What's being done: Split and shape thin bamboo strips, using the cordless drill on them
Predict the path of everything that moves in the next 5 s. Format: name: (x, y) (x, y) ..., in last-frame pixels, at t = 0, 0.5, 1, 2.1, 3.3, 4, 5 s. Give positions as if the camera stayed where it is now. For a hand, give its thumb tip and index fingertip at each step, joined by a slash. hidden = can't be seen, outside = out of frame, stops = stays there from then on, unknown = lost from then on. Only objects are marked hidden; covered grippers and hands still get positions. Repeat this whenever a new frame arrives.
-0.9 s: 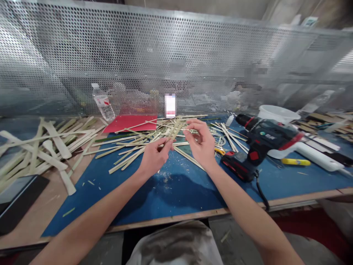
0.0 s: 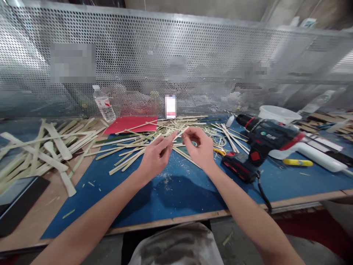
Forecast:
flat bamboo strip: (164, 145) (166, 144) (169, 144) (153, 153) (141, 161) (143, 157) (149, 152)
thin plain bamboo stick: (181, 132) hidden hidden (164, 162) (181, 163) stops
long narrow bamboo stick: hidden hidden hidden hidden (173, 125) (171, 106) (197, 154)
left hand: (172, 145)/(178, 132) (169, 146)/(177, 132) (171, 149)/(181, 137) (170, 145)/(164, 150) (169, 155)/(165, 158) (167, 150)/(167, 152) (169, 140)/(168, 142)
right hand: (184, 136)/(184, 133) (184, 136)/(182, 134) (183, 138)/(181, 136) (176, 154)/(176, 152) (168, 127)/(166, 126) (172, 97)/(173, 90) (179, 142)/(180, 141)

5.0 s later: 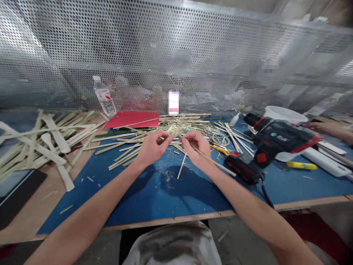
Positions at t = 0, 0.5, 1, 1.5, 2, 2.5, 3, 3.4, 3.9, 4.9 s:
flat bamboo strip: (152, 149) (147, 150) (145, 155) (142, 159) stops
long narrow bamboo stick: (201, 153) (202, 152) (205, 151) (193, 132) hidden hidden hidden hidden hidden hidden
bamboo stick with pale tip: hidden hidden hidden hidden hidden (169, 116) (176, 110) (180, 109) (166, 108) (180, 107)
left hand: (173, 137)/(171, 140) (167, 141)/(167, 141) (168, 147)/(167, 148) (168, 150)/(168, 152) stops
right hand: (183, 140)/(184, 139) (182, 141)/(182, 139) (185, 138)/(180, 138) (188, 131)/(191, 131) (170, 118)/(168, 117) (166, 118)/(166, 119) (179, 111)/(177, 110) (181, 108)/(180, 107) (170, 109)/(168, 107) (183, 110)/(179, 108)

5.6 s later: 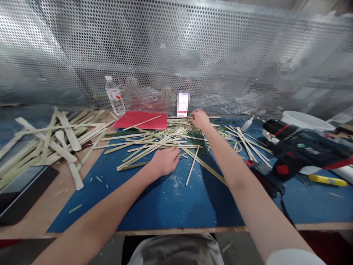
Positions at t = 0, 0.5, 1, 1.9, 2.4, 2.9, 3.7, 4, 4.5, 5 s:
flat bamboo strip: (149, 162) (149, 162) (149, 162) (152, 158) (153, 157) (153, 158) (154, 159) (155, 159) (155, 161) (159, 160)
bamboo stick with curled shavings: (192, 119) (190, 120) (187, 109) (207, 145) (207, 155) (201, 168) (204, 169) (209, 166) (204, 163) (207, 160)
left hand: (179, 157)/(177, 158) (178, 157)/(177, 158) (179, 157)/(177, 158) (180, 144)/(180, 145) (181, 144)/(181, 145) (182, 145)/(178, 145) (183, 146)/(181, 147) (183, 146)/(182, 146) (183, 143)/(182, 142) (187, 145)/(184, 144)
right hand: (193, 118)/(191, 117) (191, 121)/(188, 121) (189, 110)/(187, 110) (207, 143)/(196, 142) (196, 151)/(189, 148) (190, 158)/(187, 155) (191, 155)/(191, 154) (193, 152)/(194, 153) (192, 151)/(193, 150) (196, 149)/(196, 148)

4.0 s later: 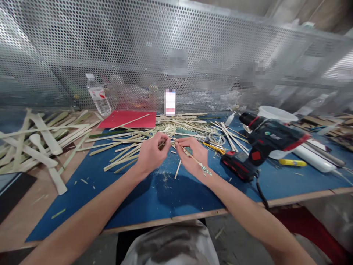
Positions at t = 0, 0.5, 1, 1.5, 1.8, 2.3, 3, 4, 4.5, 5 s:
bamboo stick with curled shavings: (193, 158) (189, 155) (191, 152) (194, 149) (191, 157) (190, 158) (190, 158) (189, 160) (191, 156) (189, 158)
left hand: (170, 142)/(168, 142) (170, 139)/(169, 138) (173, 140)/(171, 139) (167, 135)/(168, 137) (166, 134)/(167, 135) (168, 136)/(169, 136) (168, 137)/(170, 137) (169, 137)/(169, 138) stops

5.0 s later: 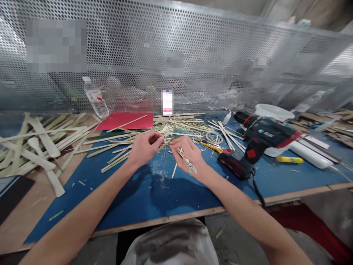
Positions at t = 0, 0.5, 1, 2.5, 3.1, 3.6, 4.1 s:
flat bamboo strip: (138, 158) (138, 158) (139, 154) (151, 167) (159, 186) (158, 182) (156, 189)
bamboo stick with curled shavings: (184, 158) (188, 156) (186, 156) (183, 145) (186, 146) (186, 146) (183, 144)
left hand: (165, 139)/(165, 141) (165, 138)/(165, 138) (166, 137)/(165, 138) (167, 137)/(168, 134) (168, 140)/(170, 136) (171, 141)/(171, 140) (171, 139)/(172, 139)
right hand: (175, 149)/(174, 150) (174, 146)/(176, 147) (171, 147)/(173, 146) (177, 143)/(175, 145) (181, 145)/(178, 148) (181, 146)/(179, 148) (179, 142)/(174, 147)

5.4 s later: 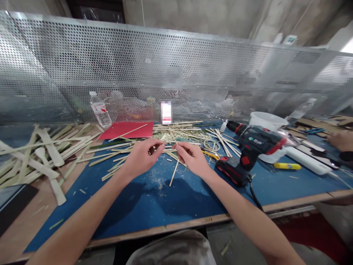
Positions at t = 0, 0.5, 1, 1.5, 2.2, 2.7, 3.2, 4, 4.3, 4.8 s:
flat bamboo strip: (141, 160) (131, 157) (140, 162) (138, 161) (140, 165) (139, 164) (141, 166) (127, 163) (138, 171) (134, 173)
bamboo stick with curled shavings: (183, 149) (188, 145) (174, 157) (171, 162) (171, 165) (171, 163) (171, 162) (174, 159) (173, 157) (176, 149)
left hand: (166, 147)/(166, 147) (156, 144)/(157, 141) (162, 149)/(164, 146) (160, 147)/(161, 145) (164, 154)/(164, 152) (161, 151)/(162, 148) (163, 153)/(163, 151) (154, 148)/(153, 152) (163, 164)/(167, 164) (171, 164)/(169, 168)
right hand: (177, 146)/(173, 149) (182, 143)/(178, 146) (171, 151)/(168, 156) (167, 155)/(165, 160) (166, 154)/(167, 162) (166, 155)/(165, 162) (167, 154)/(168, 162) (170, 153)/(168, 157) (171, 152)/(168, 154) (176, 145)/(177, 150)

